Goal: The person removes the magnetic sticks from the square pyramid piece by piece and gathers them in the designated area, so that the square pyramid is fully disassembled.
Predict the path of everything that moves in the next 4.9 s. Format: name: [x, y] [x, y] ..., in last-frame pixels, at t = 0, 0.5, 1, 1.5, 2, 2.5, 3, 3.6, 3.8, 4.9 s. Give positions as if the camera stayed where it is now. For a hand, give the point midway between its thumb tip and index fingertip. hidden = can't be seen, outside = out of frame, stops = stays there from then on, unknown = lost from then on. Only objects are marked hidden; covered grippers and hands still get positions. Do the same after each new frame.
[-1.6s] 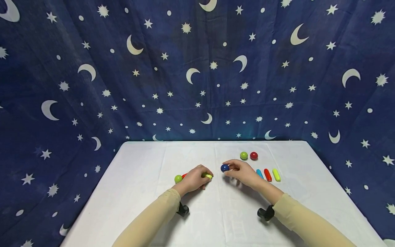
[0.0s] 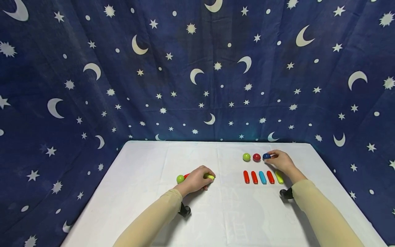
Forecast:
yellow magnetic stick: [210, 176] [209, 178] [208, 178] [207, 179] [207, 178] [208, 177] [208, 177] [210, 177] [217, 171] [289, 175]
red magnetic stick: [186, 176] hidden hidden hidden [194, 175] [194, 173] [194, 172] [195, 173] [195, 173] hidden
left hand: [215, 181] [211, 174] [203, 172] stops
right hand: [269, 158] [270, 159] [274, 147] [227, 165] [209, 179] [209, 179] [209, 179] [211, 179] [219, 172] [292, 175]

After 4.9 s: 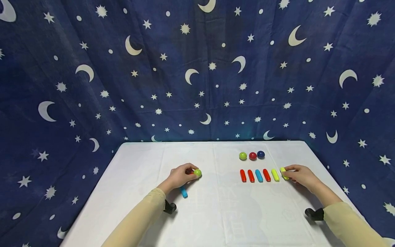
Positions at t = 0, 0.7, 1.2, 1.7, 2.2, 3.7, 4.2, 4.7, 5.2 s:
green magnetic ball: [197, 173] [198, 173] [198, 173] [206, 179] [206, 180] [250, 149] [274, 152] [271, 154] [271, 155]
left hand: [199, 174] [199, 173] [199, 173] [206, 179] [200, 180] stops
right hand: [287, 173] [286, 173] [288, 171] [253, 158] [208, 180] [251, 150] [277, 152] [275, 155] [275, 156]

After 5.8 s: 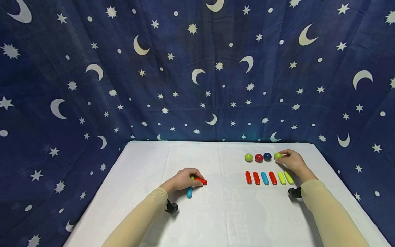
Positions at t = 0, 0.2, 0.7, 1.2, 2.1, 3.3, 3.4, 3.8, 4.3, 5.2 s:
red magnetic stick: [201, 181] [201, 181] [201, 181] [203, 183] [204, 183] [202, 182] [203, 180] [243, 164] [299, 176] [297, 177]
right hand: [282, 159] [282, 159] [282, 158] [290, 148] [210, 179] [203, 184] [204, 182] [245, 164] [302, 176] [301, 178]

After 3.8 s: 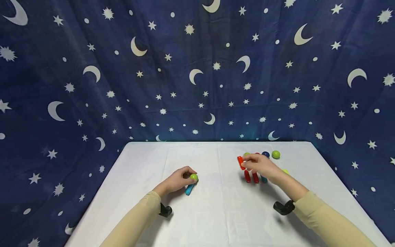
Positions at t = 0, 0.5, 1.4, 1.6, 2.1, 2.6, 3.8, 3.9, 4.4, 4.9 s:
red magnetic stick: [241, 163] [297, 173] stops
green magnetic ball: [194, 178] [194, 178] [194, 178] [194, 178] [196, 178] [205, 183] [206, 183] [206, 183] [205, 183] [217, 169]
light blue magnetic stick: [189, 189] [190, 189] [190, 189] [190, 189] [189, 188] hidden [198, 185] stops
left hand: [197, 179] [197, 179] [197, 179] [197, 179] [199, 178] [206, 181] [200, 186] stops
right hand: [243, 163] [300, 174] [299, 176] [299, 176] [299, 162] [242, 166] [206, 183] [206, 184] [206, 184] [218, 170]

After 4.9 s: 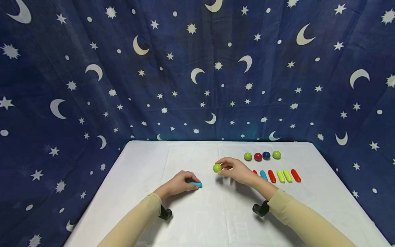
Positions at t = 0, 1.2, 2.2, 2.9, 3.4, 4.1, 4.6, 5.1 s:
green magnetic ball: [217, 168] [288, 152] [287, 156] [287, 155] stops
right hand: [218, 169] [291, 152] [293, 157] [292, 157] [293, 157] [294, 157] [299, 151] [290, 151]

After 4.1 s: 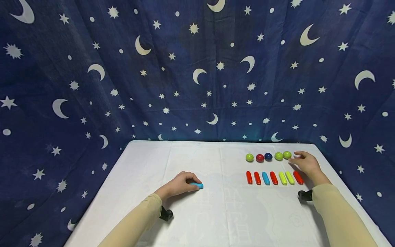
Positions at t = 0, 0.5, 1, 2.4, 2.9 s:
light blue magnetic stick: [197, 185] [198, 185] [200, 185] [242, 178] [242, 178]
left hand: [201, 188] [202, 188] [201, 188] [243, 181] [243, 180]
right hand: [297, 159] [302, 153] [293, 153] [267, 184] [266, 184]

